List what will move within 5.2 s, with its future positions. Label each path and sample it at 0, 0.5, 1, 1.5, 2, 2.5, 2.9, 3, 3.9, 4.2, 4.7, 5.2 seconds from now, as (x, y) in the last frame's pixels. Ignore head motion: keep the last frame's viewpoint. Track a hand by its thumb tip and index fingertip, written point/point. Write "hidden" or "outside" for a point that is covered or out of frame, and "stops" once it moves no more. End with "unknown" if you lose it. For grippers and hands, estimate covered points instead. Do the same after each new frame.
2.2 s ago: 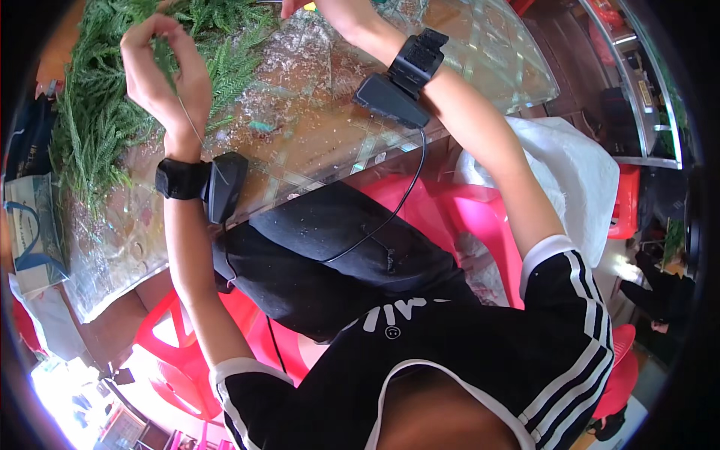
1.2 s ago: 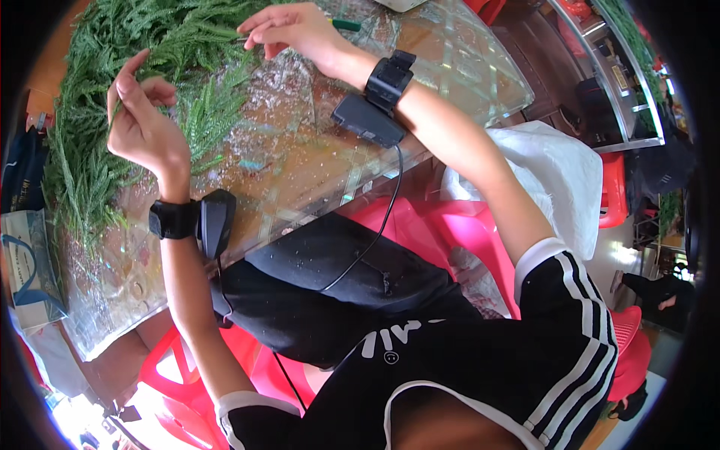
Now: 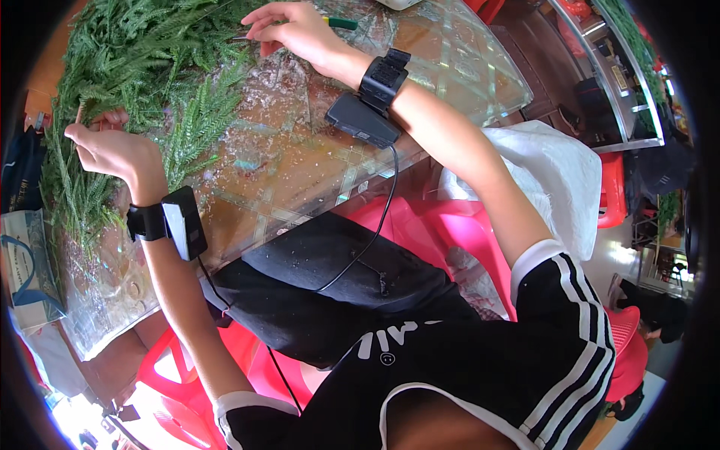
green artificial pine sprig: (141, 77) (153, 72) (167, 69) (179, 56) (183, 57) (177, 58) (180, 53) (178, 54) (196, 44) stops
left hand: (67, 132)/(92, 105) (74, 130)/(93, 113) (87, 121)/(103, 96) (105, 88)/(127, 72) (119, 80)/(130, 67) (110, 94)/(117, 81) (110, 95)/(115, 82) (107, 98)/(113, 84) (116, 90)/(125, 76) (114, 90)/(125, 75) (102, 98)/(121, 63) (121, 80)/(138, 58)
right hand: (255, 35)/(245, 28) (253, 36)/(244, 27) (245, 48)/(229, 37) (242, 50)/(232, 45) (245, 49)/(234, 44) (245, 50)/(231, 52) (250, 39)/(236, 30) (254, 35)/(243, 23) (271, 13)/(259, 2) (271, 11)/(262, 10) outside/(276, 7) (288, 2)/outside

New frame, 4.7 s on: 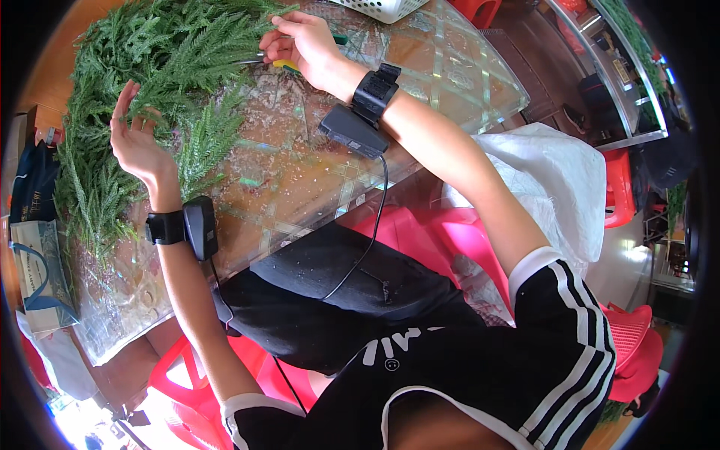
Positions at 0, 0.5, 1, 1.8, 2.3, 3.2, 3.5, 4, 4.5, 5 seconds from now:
green artificial pine sprig: (197, 63) (199, 64) (193, 70) (191, 74) (188, 76) (186, 93) (185, 95) (184, 92) (187, 81) (187, 86)
left hand: (113, 120)/(128, 86) (129, 102)/(144, 81) (125, 106)/(141, 95) (118, 113)/(130, 111) (116, 116)/(126, 118) (109, 124)/(119, 119) (109, 125)/(118, 120) (111, 123)/(120, 124) stops
right hand: (277, 19)/(272, 27) (283, 22)/(272, 19) (276, 27)/(262, 24) (253, 48)/(250, 38) (250, 54)/(249, 47) (239, 92)/(231, 78) (236, 93)/(229, 80) (240, 87)/(228, 71) (240, 68)/(237, 63) (237, 76)/(234, 67)

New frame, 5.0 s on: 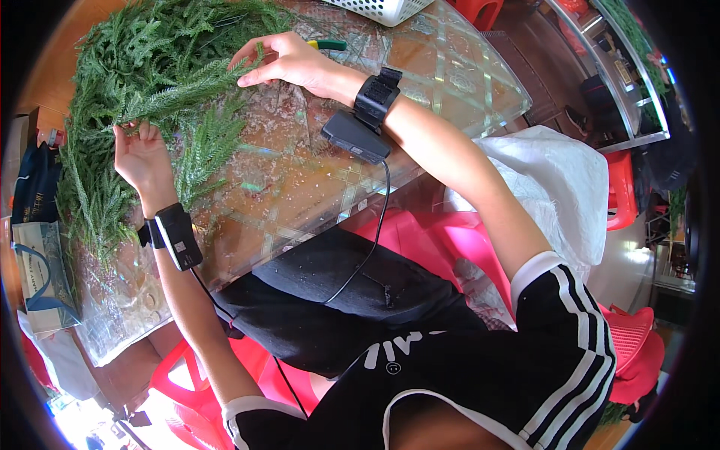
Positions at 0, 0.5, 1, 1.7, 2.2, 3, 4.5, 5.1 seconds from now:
green artificial pine sprig: (189, 90) (186, 86) (186, 86) (187, 84) (188, 84) (191, 83) (199, 69) (200, 71)
left hand: (114, 129)/(124, 132) (117, 129)/(125, 136) (119, 128)/(126, 133) (123, 128)/(131, 132) (124, 128)/(131, 131) (121, 120)/(129, 125) (140, 103)/(143, 89) (135, 104)/(145, 96)

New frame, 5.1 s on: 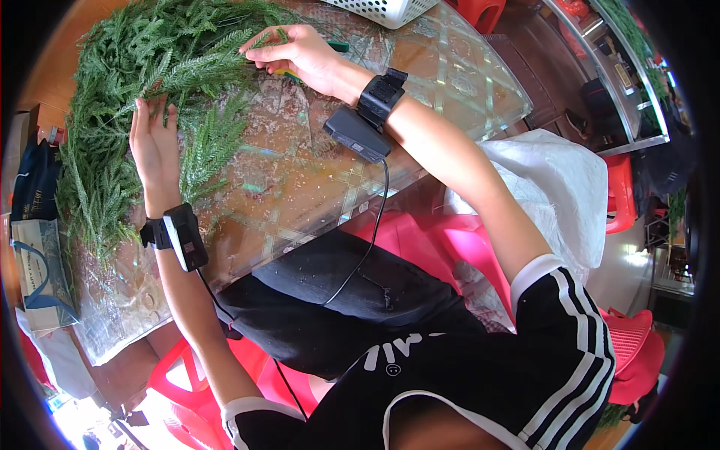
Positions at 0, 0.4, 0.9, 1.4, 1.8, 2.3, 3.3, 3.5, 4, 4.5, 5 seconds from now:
green artificial pine sprig: (202, 71) (204, 74) (204, 74) (206, 80) (209, 87) (217, 106) (220, 105) stops
left hand: (137, 102)/(146, 95) (136, 105)/(147, 99) (135, 106)/(146, 100) (131, 105)/(140, 102) (138, 104)/(145, 94) (165, 94)/(183, 87) (171, 94)/(185, 89) (173, 94)/(188, 89) (173, 91)/(188, 88) (164, 95)/(180, 89) (169, 90)/(184, 85)
right hand: (250, 58)/(244, 54) (250, 69)/(240, 57) (251, 70)/(239, 52) (250, 61)/(243, 47) (249, 60)/(242, 46) (249, 65)/(237, 47) (250, 64)/(236, 40) (249, 63)/(237, 42) (245, 66)/(243, 56) (248, 59)/(241, 49) (252, 63)/(247, 56)

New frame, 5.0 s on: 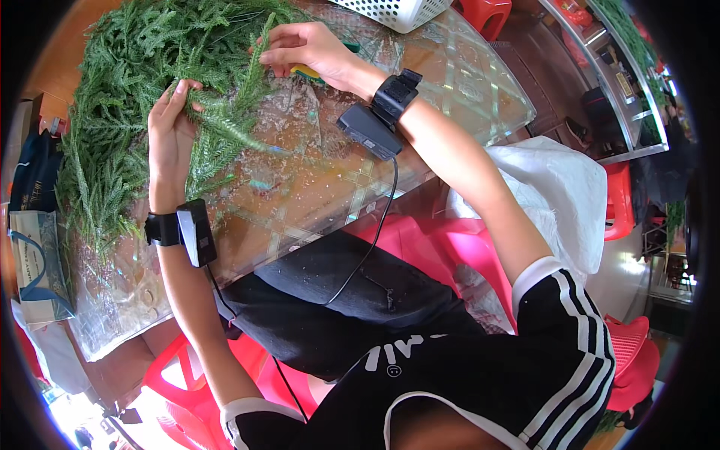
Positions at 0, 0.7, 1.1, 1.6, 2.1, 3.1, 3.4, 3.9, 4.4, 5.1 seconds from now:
green artificial pine sprig: (232, 99) (232, 99) (233, 99) (236, 100) (237, 101) (242, 104) (242, 104) (242, 102) (241, 103) (248, 102)
left hand: (178, 83)/(193, 79) (177, 84)/(192, 81) (183, 83)/(198, 82) (194, 84)/(209, 86) (204, 86)/(218, 91) (218, 92)/(229, 96) (221, 95)/(231, 99) (217, 94)/(227, 100) (216, 93)/(226, 98) (224, 94)/(234, 101)
right hand: (263, 60)/(257, 52) (262, 62)/(260, 54) (260, 63)/(258, 59) (260, 63)/(255, 56) (258, 65)/(252, 57) (260, 71)/(250, 62) (260, 72)/(250, 64) (259, 70)/(251, 65) stops

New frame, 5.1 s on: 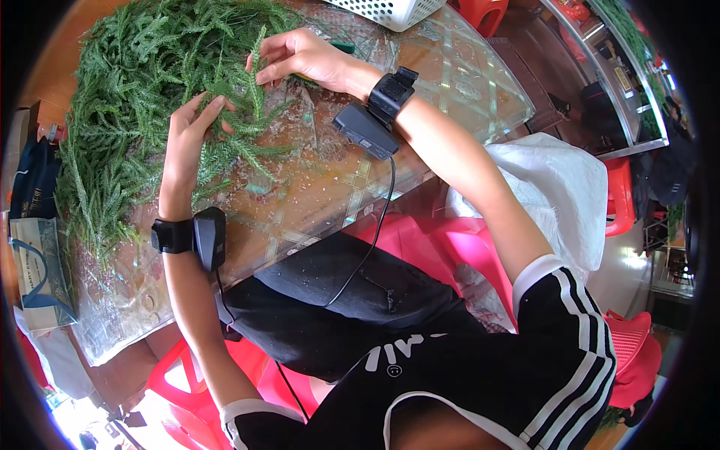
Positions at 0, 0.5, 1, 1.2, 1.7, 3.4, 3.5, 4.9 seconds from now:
green artificial pine sprig: (243, 106) (246, 106) (245, 105) (245, 105) (247, 107) (235, 94) (235, 96) (238, 106)
left hand: (219, 98)/(230, 105) (223, 97)/(232, 104) (221, 97)/(229, 102) (222, 98)/(230, 101) (224, 98)/(232, 103) (188, 87)/(211, 89) (195, 87)/(218, 91) (237, 102)/(242, 114)
right hand: (257, 78)/(248, 72) (261, 77)/(248, 71) (262, 75)/(249, 68) (263, 75)/(249, 70) (264, 76)/(249, 69) (259, 53)/(243, 54) (258, 56)/(243, 57) (240, 93)/(245, 73)

